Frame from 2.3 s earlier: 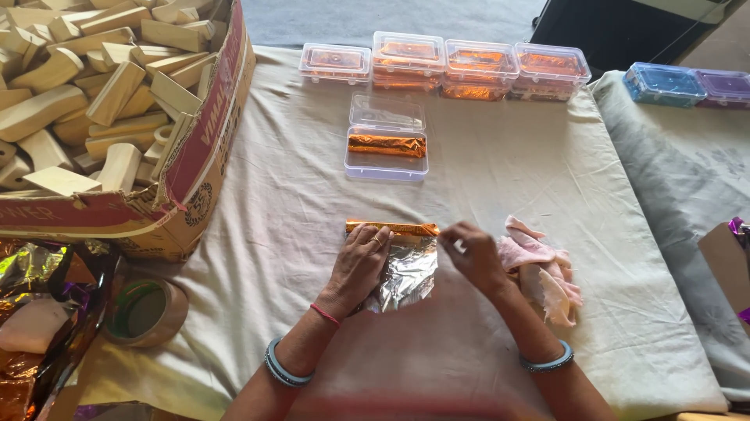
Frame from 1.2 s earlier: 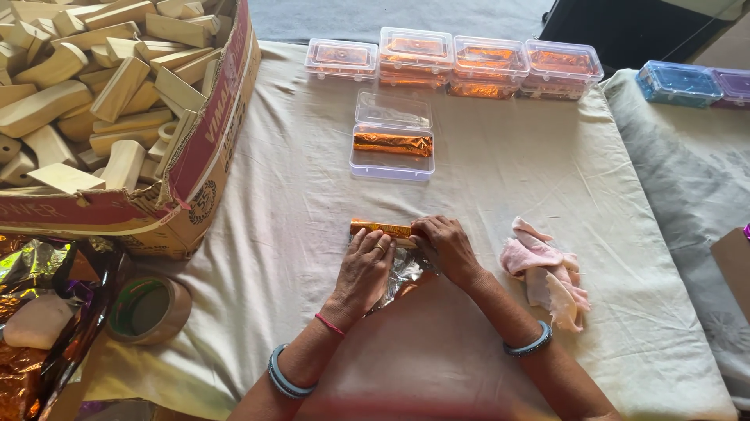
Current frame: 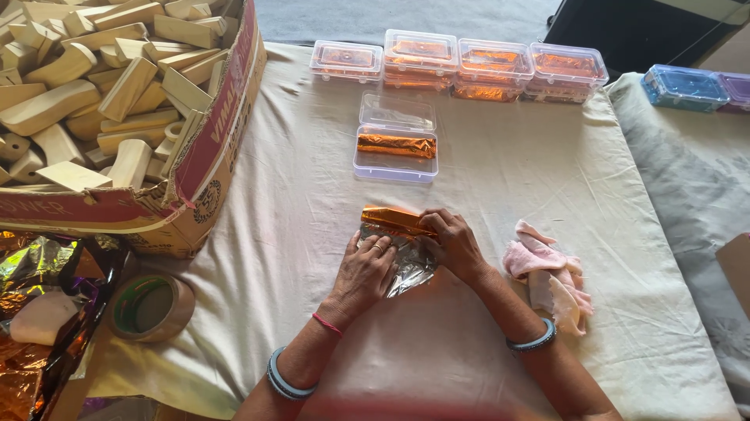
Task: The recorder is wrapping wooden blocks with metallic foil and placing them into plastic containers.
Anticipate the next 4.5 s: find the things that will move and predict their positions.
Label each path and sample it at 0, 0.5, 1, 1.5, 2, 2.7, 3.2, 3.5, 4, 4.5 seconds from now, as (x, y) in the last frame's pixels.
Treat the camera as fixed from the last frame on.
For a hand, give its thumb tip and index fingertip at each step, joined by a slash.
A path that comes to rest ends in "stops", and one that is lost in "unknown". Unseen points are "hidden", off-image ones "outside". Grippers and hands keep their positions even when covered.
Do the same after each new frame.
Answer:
left hand: (395, 266)/(394, 246) (395, 262)/(391, 234) (395, 262)/(387, 240) (392, 263)/(384, 245) (399, 279)/(391, 263) (400, 282)/(396, 269) (359, 236)/(345, 213) (365, 214)/(355, 223) (350, 210)/(349, 206) (388, 246)/(388, 230)

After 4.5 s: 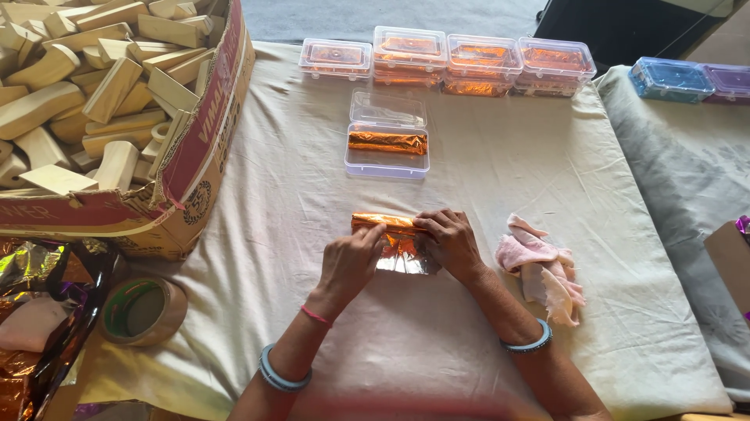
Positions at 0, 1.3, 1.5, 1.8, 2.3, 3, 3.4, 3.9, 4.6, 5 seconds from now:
block wrapped in orange foil: (393, 227) (395, 233) (394, 237) (395, 236) (395, 240) (398, 242) (397, 245) (409, 162) (390, 160) (384, 158)
left hand: (383, 243)/(383, 227) (373, 245)/(381, 215) (377, 244)/(379, 220) (377, 247)/(377, 225) (370, 246)/(378, 217) (381, 254)/(378, 240) (374, 253)/(381, 227) (346, 208)/(338, 191) (354, 216)/(346, 196) (354, 217)/(346, 197)
right hand: (418, 236)/(416, 221) (415, 240)/(413, 224) (415, 248)/(408, 229) (417, 249)/(413, 228) (411, 245)/(412, 225) (414, 252)/(413, 244) (411, 258)/(408, 236) (428, 175)/(426, 165) (400, 167)/(401, 151) (398, 158)/(399, 154)

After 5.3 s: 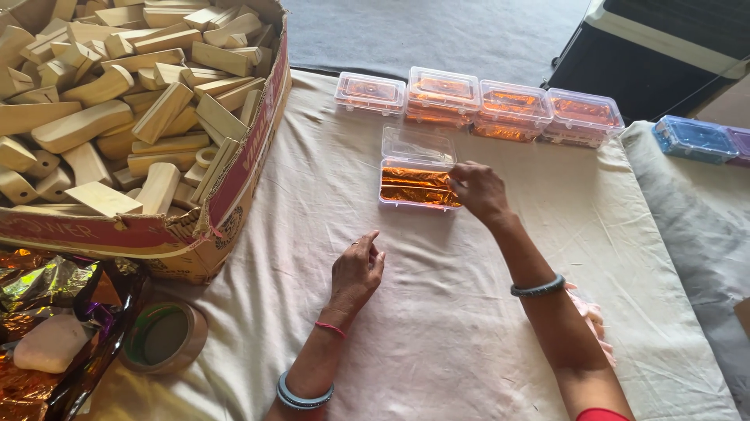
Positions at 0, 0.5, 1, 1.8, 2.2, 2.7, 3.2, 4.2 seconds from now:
block wrapped in orange foil: (417, 195) (417, 195) (419, 193) (422, 194) (438, 234) stops
clear plastic container with hinged lid: (418, 185) (418, 181) (421, 185) (422, 186) (441, 224) stops
left hand: (382, 255)/(377, 233) (406, 217)/(393, 187) (404, 216)/(394, 198) (391, 178)/(387, 162) (417, 242)/(397, 201) (423, 246)/(410, 228) (381, 215)/(378, 192) (421, 258)/(408, 220)
right hand: (448, 181)/(449, 178) (454, 198)/(453, 193) (454, 199)/(453, 195) (454, 192)/(460, 171) (482, 227)/(482, 221) (483, 194)/(484, 189) (518, 208)/(494, 206) (478, 244)/(486, 219)

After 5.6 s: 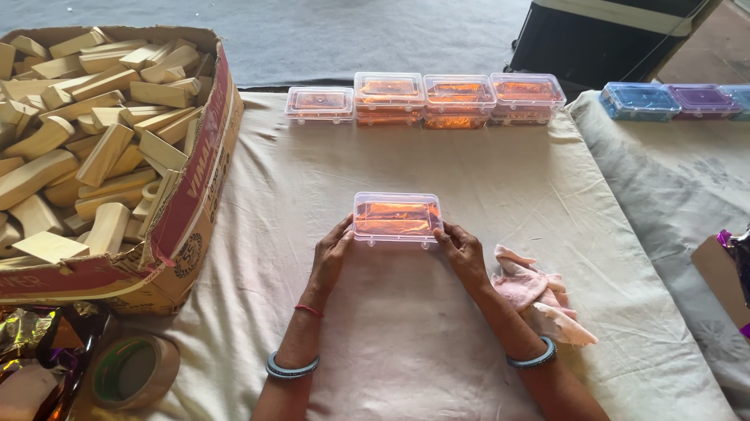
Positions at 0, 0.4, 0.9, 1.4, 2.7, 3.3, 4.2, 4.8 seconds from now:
block wrapped in orange foil: (396, 227) (395, 229) (396, 230) (395, 229) (308, 103) (313, 104) (322, 98) (322, 98)
clear plastic container with hinged lid: (397, 220) (395, 222) (396, 222) (397, 222) (310, 98) (312, 99) (322, 92) (322, 92)
left hand: (351, 232)/(350, 212) (371, 254)/(367, 221) (353, 254)/(364, 228) (344, 236)/(342, 227) (271, 101)/(276, 106) (274, 106)/(275, 110) (361, 184)/(342, 162) (401, 299)/(397, 269)
right hand: (437, 230)/(436, 221) (436, 230)/(437, 219) (432, 232)/(435, 218) (435, 230)/(435, 222) (422, 249)/(421, 241) (419, 252)/(418, 245) (427, 251)/(427, 242) (497, 303)/(507, 268)

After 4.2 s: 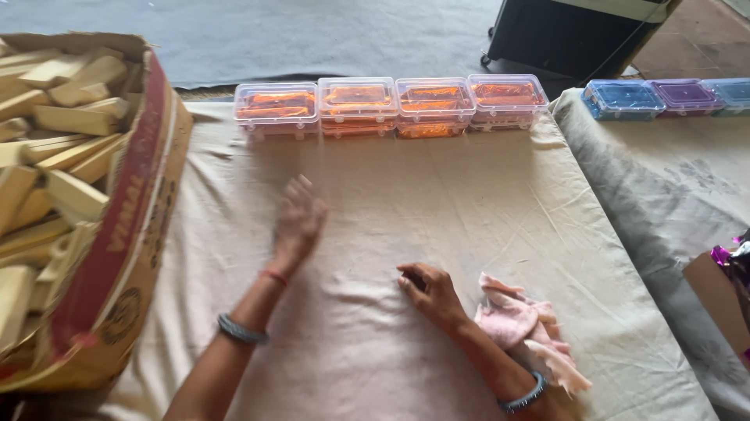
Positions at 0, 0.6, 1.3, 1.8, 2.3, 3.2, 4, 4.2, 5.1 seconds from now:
pink cloth rag: (525, 327) (516, 312) (525, 298) (525, 298) (523, 296) (536, 314) (461, 257) (372, 282) (489, 221)
left hand: (322, 204)/(299, 180) (375, 338)/(368, 302) unknown
right hand: (401, 280)/(400, 268) (478, 331)/(486, 292) (501, 301)/(511, 282) (500, 301)/(511, 283) (498, 304)/(509, 281) (525, 324)/(532, 312) (448, 290)/(454, 265) (379, 298)/(374, 282) (477, 241)/(491, 225)

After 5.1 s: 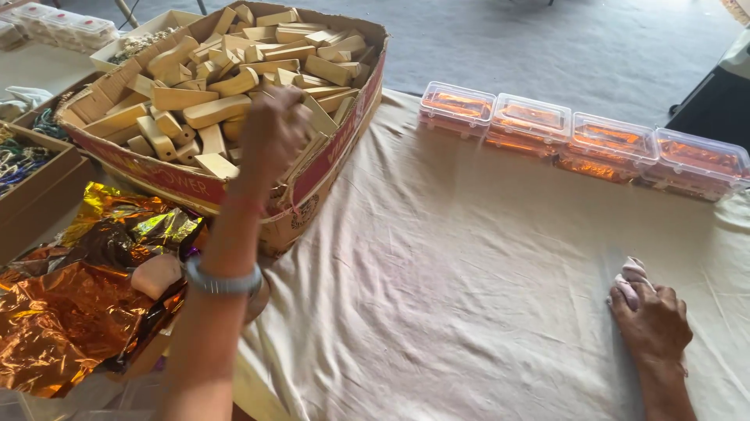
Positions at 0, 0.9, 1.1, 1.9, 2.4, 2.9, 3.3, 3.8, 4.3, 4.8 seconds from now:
pink cloth rag: (633, 282) (634, 280) (628, 277) (561, 293) (547, 286) (556, 302) (542, 299) (506, 297) (518, 285) (526, 274)
bare wooden block: hidden (415, 152) (518, 292) (521, 302) (522, 302) (525, 298) (524, 292) (527, 280) (510, 291) (513, 295)
left hand: (304, 114)/(305, 103) (382, 176)/(376, 161) (493, 283)/(493, 265) (493, 313)/(491, 295) (492, 312)/(490, 292) (495, 303)/(488, 290) (507, 306)/(499, 279) (496, 300)/(493, 283) (493, 288)/(492, 282) (504, 318)/(506, 276)
right hand: (610, 296)/(633, 286) (616, 288)/(634, 277) (611, 295)/(630, 282) (544, 304)/(537, 289) (536, 302)/(539, 280) (551, 300)/(557, 279) (542, 300)/(545, 280) (508, 313)/(505, 286) (512, 308)/(511, 280) (524, 305)/(521, 277)

